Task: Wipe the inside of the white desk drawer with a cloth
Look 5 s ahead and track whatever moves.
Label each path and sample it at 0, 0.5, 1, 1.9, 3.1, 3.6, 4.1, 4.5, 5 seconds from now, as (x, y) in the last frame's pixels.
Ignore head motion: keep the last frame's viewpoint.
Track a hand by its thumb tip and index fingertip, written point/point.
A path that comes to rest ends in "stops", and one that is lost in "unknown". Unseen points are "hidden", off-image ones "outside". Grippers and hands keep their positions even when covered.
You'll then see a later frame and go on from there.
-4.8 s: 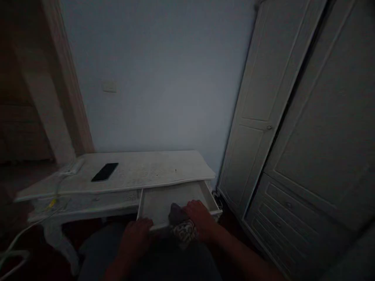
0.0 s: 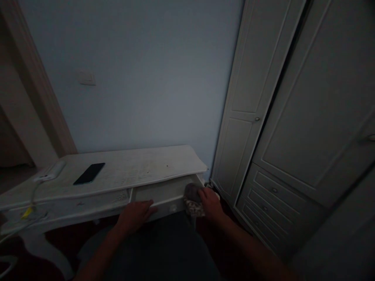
patterned gray cloth: (193, 200) (175, 216) (173, 217) (131, 238) (178, 206) (173, 212) (199, 204) (176, 196) (138, 204)
left hand: (154, 208)/(152, 206) (153, 206)/(152, 207) (155, 207)/(152, 205) (150, 194)/(146, 208) (150, 202)/(149, 209) (153, 204)/(152, 209) (154, 206)/(150, 211) (142, 210)/(142, 202) (134, 213)/(127, 199)
right hand: (198, 201)/(195, 191) (183, 212)/(179, 208) (180, 215)/(178, 211) (136, 225)/(136, 221) (183, 205)/(180, 200) (180, 209)/(177, 205) (206, 200)/(201, 196) (173, 198)/(174, 190) (142, 210)/(140, 202)

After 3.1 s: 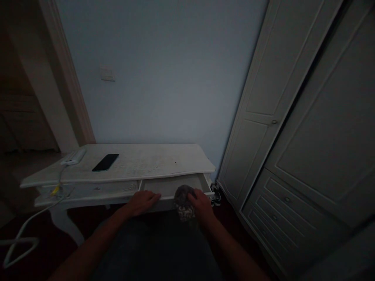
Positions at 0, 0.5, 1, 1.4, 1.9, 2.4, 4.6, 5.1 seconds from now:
patterned gray cloth: (184, 203) (179, 209) (205, 204) (183, 193) (147, 197) (198, 190) (186, 196) (166, 193)
white desk drawer: (173, 190) (173, 190) (171, 192) (172, 192) (174, 188) (170, 193) (173, 208) (173, 208)
left hand: (158, 196)/(156, 202) (160, 199)/(159, 203) (161, 200)/(157, 205) (151, 203)/(151, 195) (143, 204)/(137, 191) (164, 204)/(166, 199) unknown
right hand: (189, 203)/(187, 197) (185, 206)/(183, 202) (212, 201)/(208, 197) (180, 194)/(181, 187) (150, 203)/(149, 195) (199, 193)/(197, 189) (190, 203)/(188, 196) (163, 190)/(167, 179)

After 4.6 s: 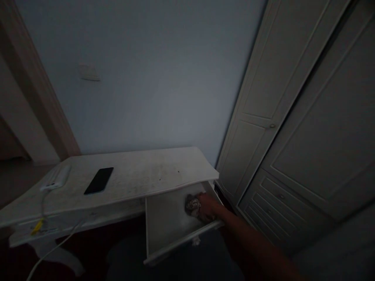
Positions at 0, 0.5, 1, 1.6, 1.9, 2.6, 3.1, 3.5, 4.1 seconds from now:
patterned gray cloth: (192, 205) (171, 205) (188, 215) (169, 204) (197, 195) (171, 224) (187, 205) (179, 227) (193, 207)
right hand: (197, 213)/(194, 205) (168, 202)/(170, 189) (196, 224)/(194, 204) (205, 236)/(211, 229) (205, 237)/(211, 229) (202, 237)/(204, 227) (195, 239)/(200, 229) stops

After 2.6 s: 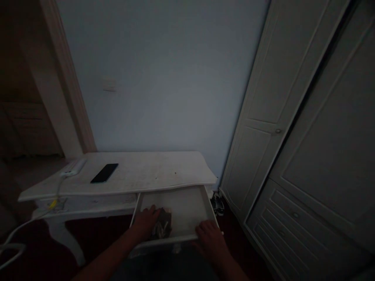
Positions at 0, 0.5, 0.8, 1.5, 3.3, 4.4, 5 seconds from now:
patterned gray cloth: (162, 224) (180, 207) (169, 227) (186, 210) (181, 223) hidden (178, 225)
white desk drawer: (174, 217) (174, 219) (175, 216) (171, 218) (170, 216) (165, 222) (172, 217)
left hand: (148, 231)/(161, 209) (178, 215)/(180, 199) (163, 229)/(170, 222) (182, 209)/(185, 202) (178, 232)/(179, 223) unknown
right hand: (190, 242)/(194, 231) (183, 242)/(189, 233) (182, 242)/(191, 234) (180, 243)/(189, 231) (178, 243)/(190, 232) (177, 246)/(189, 237) (180, 244)/(189, 235)

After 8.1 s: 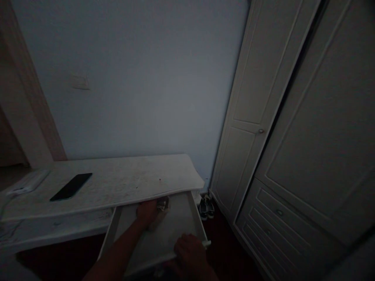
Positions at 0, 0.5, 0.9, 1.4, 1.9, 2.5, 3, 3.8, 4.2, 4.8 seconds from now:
patterned gray cloth: (159, 209) (187, 212) (180, 231) (132, 245) (150, 252) (172, 260) outside (162, 259) outside (188, 256)
left hand: (159, 208)/(157, 203) (192, 212)/(190, 205) (170, 245)/(178, 241) (122, 267)/(136, 251) unknown
right hand: (162, 267)/(177, 253) (160, 270)/(175, 254) (164, 266)/(174, 252) (166, 264)/(176, 251) (203, 244)/(209, 244) (203, 243)/(210, 244) (202, 242)/(210, 244) (202, 243)/(210, 243) (201, 244)/(210, 243) (204, 242)/(209, 242)

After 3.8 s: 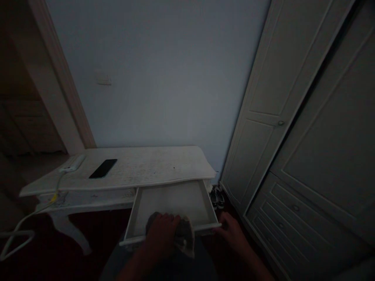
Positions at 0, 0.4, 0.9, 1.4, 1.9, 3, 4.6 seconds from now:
patterned gray cloth: (178, 233) (135, 244) (201, 234) (173, 235) (126, 210) hidden (140, 206)
left hand: (173, 246)/(179, 223) (116, 260)/(137, 231) (198, 242)/(202, 223) (167, 244)/(173, 224) (133, 198)/(132, 202) unknown
right hand: (214, 225)/(221, 227) (212, 226)/(220, 226) (214, 225)/(220, 226) (213, 227)/(220, 227) (213, 226)/(221, 227) (212, 226)/(220, 227) (203, 224)/(209, 204)

